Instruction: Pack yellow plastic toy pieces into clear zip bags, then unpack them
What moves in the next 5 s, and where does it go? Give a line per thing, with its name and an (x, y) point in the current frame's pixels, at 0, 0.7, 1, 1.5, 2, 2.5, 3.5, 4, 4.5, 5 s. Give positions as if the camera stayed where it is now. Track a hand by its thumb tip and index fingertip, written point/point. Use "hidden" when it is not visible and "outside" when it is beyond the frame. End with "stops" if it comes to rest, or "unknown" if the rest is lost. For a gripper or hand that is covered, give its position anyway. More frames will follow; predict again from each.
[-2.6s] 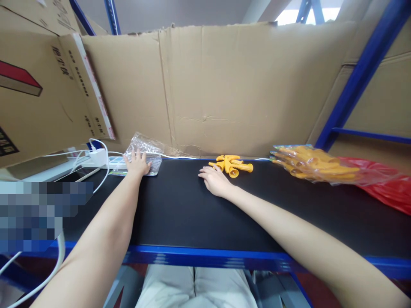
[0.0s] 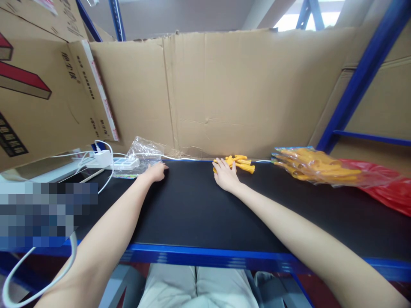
clear zip bag with colorful header: (316, 162) (317, 164) (317, 164) (291, 146) (219, 151) (206, 167) (218, 158) (221, 146) (218, 143) (214, 134)
bunch of yellow plastic toy pieces: (315, 163) (317, 165) (317, 166) (287, 144) (218, 149) (205, 168) (220, 160) (222, 152) (221, 156) (223, 167)
left hand: (159, 174)/(169, 168) (159, 176)/(168, 169) (164, 174)/(172, 168) (170, 171)/(177, 166) (184, 171)/(191, 162) (190, 173)/(186, 161) (202, 154)/(195, 163) (208, 138)/(207, 147) (206, 130)/(205, 134) (200, 115)/(200, 122)

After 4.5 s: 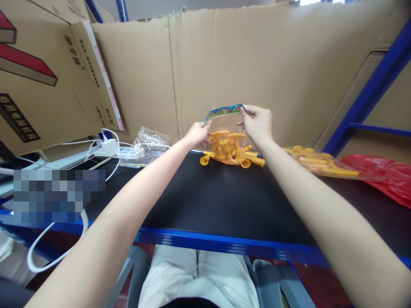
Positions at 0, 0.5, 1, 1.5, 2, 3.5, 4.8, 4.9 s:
clear zip bag with colorful header: (226, 133) (222, 123) (217, 95) (202, 149) (206, 157) (211, 164) (211, 168) (207, 170)
bunch of yellow plastic toy pieces: (227, 147) (229, 158) (227, 171) stops
left hand: (212, 120)/(211, 125) (207, 104)/(206, 112) (184, 92)/(196, 88) (185, 141)/(188, 145) (189, 143)/(193, 147) (193, 146)/(191, 156) (195, 147)/(192, 154) (194, 148)/(190, 153)
right hand: (240, 107)/(237, 106) (240, 93)/(235, 97) (262, 78)/(236, 86) (221, 145)/(219, 147) (226, 144)/(227, 145) (231, 145)/(234, 148) (223, 148)/(224, 152) (220, 151)/(222, 153)

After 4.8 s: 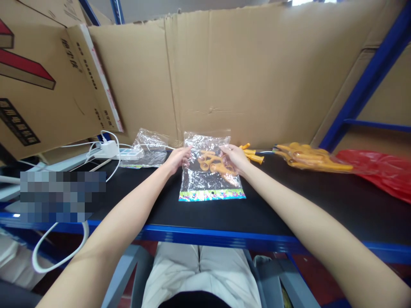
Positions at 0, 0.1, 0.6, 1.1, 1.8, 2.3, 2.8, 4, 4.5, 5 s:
clear zip bag with colorful header: (209, 167) (206, 168) (203, 168) (207, 174) (210, 166) (220, 149) (215, 141) (231, 146) (224, 142) (192, 144)
left hand: (193, 147)/(190, 153) (192, 147)/(188, 153) (186, 143)/(184, 151) (190, 143)/(188, 154) (195, 149)/(191, 158) (187, 138)/(193, 154) (206, 163)/(207, 162) (213, 177)/(217, 151) (194, 159)/(210, 152) unknown
right hand: (220, 147)/(222, 150) (218, 150)/(220, 151) (220, 149)/(220, 153) (226, 140)/(224, 148) (236, 135)/(234, 144) (257, 131)/(251, 142) (251, 138)/(244, 140) (261, 132)/(252, 136) (258, 130)/(249, 135) (235, 139)/(234, 140)

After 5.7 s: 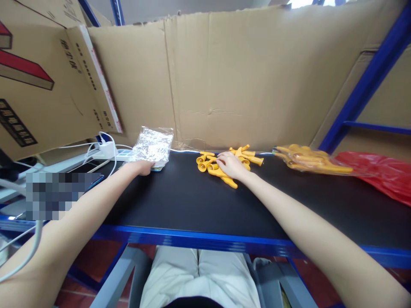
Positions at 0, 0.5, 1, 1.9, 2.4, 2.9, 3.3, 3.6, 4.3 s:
clear zip bag with colorful header: (153, 147) (144, 149) stops
clear zip bag with colorful header: (311, 159) (311, 159) (311, 159) (312, 160) (309, 150) (306, 140) (302, 131) (280, 113) (204, 159)
bunch of yellow plastic toy pieces: (310, 158) (310, 158) (310, 158) (312, 159) (309, 149) (305, 138) (301, 128) (280, 112) (203, 159)
left hand: (147, 169)/(154, 164) (165, 167)/(171, 157) (170, 163)/(168, 159) (204, 168)/(202, 158) (206, 170)/(206, 157) (206, 170)/(207, 157) unknown
right hand: (217, 160)/(216, 161) (218, 161)/(216, 166) (219, 158)/(217, 163) (284, 151)/(287, 150) unknown

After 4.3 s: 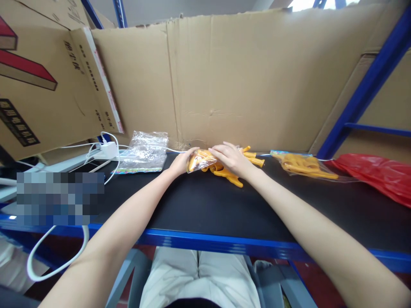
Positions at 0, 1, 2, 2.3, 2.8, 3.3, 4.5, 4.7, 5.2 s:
clear zip bag with colorful header: (205, 160) (212, 160) (213, 150) (209, 151) (208, 148) (207, 149) (215, 123) (214, 122) (216, 136)
bunch of yellow plastic toy pieces: (204, 160) (216, 160) (213, 152) (213, 153) (210, 153) (210, 154) (213, 166) stops
left hand: (198, 167)/(200, 151) (196, 157)/(200, 149) (197, 142)/(198, 145) (191, 145)/(192, 148) (198, 146)/(194, 146) (198, 148)/(198, 150) (201, 142)/(199, 123) (197, 143)/(198, 120) (182, 128)/(193, 135)
right hand: (221, 157)/(209, 150) (225, 163)/(217, 153) (223, 156)/(221, 145) (218, 161)/(219, 142) (217, 146)/(214, 140) (222, 141)/(216, 144) (235, 136)/(229, 119) (243, 133)/(232, 119) (261, 122)/(229, 128)

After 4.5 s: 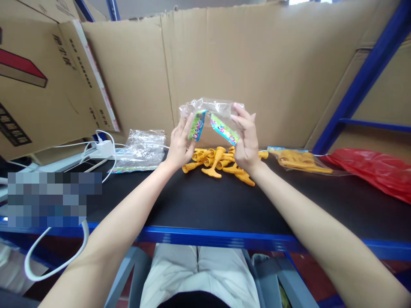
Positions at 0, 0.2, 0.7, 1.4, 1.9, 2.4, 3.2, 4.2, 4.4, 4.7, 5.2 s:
clear zip bag with colorful header: (211, 118) (210, 117) (213, 132) (204, 144) (213, 146) (224, 140) (210, 135) (221, 130) (218, 135) (216, 135) (215, 131)
left hand: (198, 139)/(196, 120) (195, 140)/(195, 117) (179, 125)/(190, 133) (191, 133)/(191, 133) (190, 134)/(193, 142) (201, 140)/(198, 150) (186, 135)/(186, 145) (199, 144)/(198, 153) (195, 140)/(197, 152) (197, 141)/(192, 149) (193, 136)/(193, 147)
right hand: (232, 132)/(226, 116) (240, 129)/(229, 115) (257, 118)/(226, 124) (225, 132)/(222, 139) (231, 131)/(229, 139) (248, 125)/(242, 133) (222, 134)/(221, 145) (237, 126)/(234, 137) (232, 127)/(234, 138) (228, 131)/(235, 141) (226, 131)/(230, 139)

